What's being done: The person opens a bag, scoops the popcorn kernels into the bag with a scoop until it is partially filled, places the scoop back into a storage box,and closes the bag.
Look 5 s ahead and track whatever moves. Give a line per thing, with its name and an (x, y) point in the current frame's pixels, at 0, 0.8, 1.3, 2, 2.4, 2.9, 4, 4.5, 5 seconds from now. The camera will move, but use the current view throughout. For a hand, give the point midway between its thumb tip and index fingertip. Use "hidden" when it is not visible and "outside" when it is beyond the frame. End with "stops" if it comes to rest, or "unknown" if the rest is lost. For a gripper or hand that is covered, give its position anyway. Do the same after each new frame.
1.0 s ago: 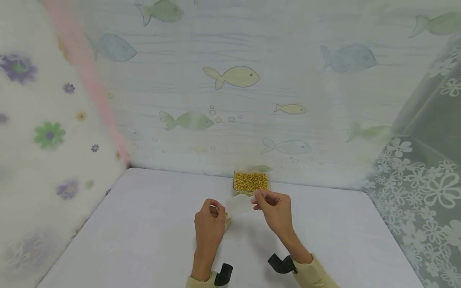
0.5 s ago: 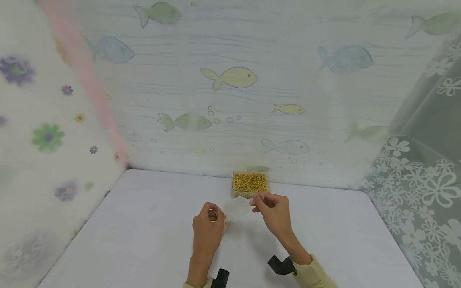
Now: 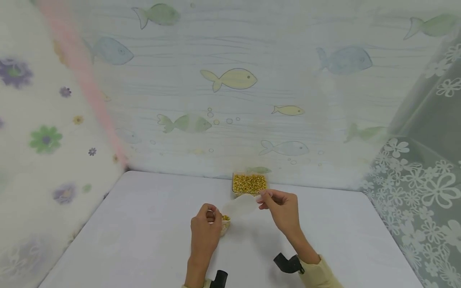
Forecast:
translucent plastic scoop: (242, 206) (267, 186) (265, 186) (260, 188) (259, 187) (259, 183) (260, 180) (256, 178) (251, 195)
right hand: (259, 192) (277, 182) (275, 181) (275, 186) (275, 186) (275, 184) (277, 181) (279, 181) (272, 191)

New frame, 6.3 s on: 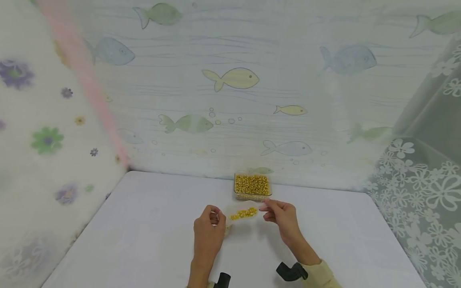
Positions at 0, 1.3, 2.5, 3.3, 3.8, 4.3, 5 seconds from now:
translucent plastic scoop: (243, 211) (240, 212) (265, 188) (267, 184) (269, 181) (268, 185) (259, 187)
right hand: (262, 200) (256, 201) (284, 184) (281, 180) (280, 179) (277, 181) (273, 183)

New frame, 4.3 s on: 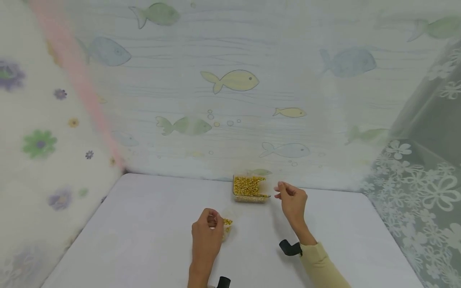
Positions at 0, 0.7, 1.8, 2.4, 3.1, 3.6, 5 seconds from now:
translucent plastic scoop: (267, 186) (258, 188) (261, 184) (256, 187) (245, 214) (243, 213) (247, 214)
right hand: (276, 182) (272, 185) (278, 187) (279, 191) (264, 203) (262, 201) (268, 202)

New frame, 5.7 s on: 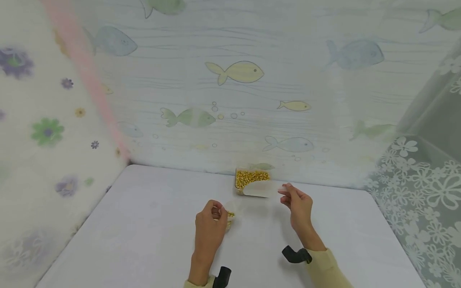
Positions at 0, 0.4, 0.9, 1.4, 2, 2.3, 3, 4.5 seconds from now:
translucent plastic scoop: (260, 189) (262, 183) (262, 181) (262, 178) (260, 179) (261, 179) (258, 182) (252, 190)
right hand: (283, 184) (284, 179) (281, 177) (278, 173) (272, 173) (273, 175) (275, 181) (273, 186)

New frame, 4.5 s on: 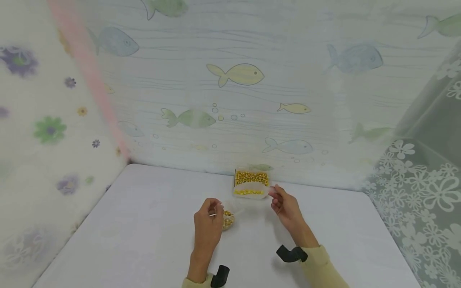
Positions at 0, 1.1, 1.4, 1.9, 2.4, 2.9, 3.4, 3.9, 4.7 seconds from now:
translucent plastic scoop: (251, 190) (240, 205) (238, 205) (238, 207) (241, 202) (265, 176) (266, 179) (264, 181) (260, 180)
right hand: (272, 186) (260, 192) (257, 192) (253, 195) (259, 191) (280, 169) (270, 172) (277, 175) (275, 179)

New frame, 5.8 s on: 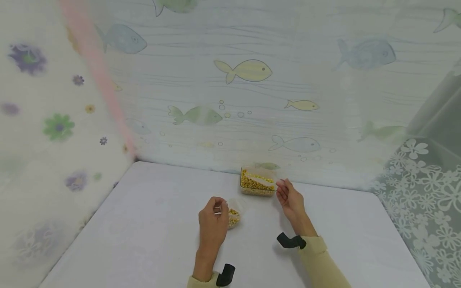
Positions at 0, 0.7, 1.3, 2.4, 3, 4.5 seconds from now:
translucent plastic scoop: (262, 178) (258, 189) (251, 204) (245, 206) (245, 206) (265, 184)
right hand: (282, 180) (278, 185) (271, 196) (264, 191) (260, 193) (288, 177)

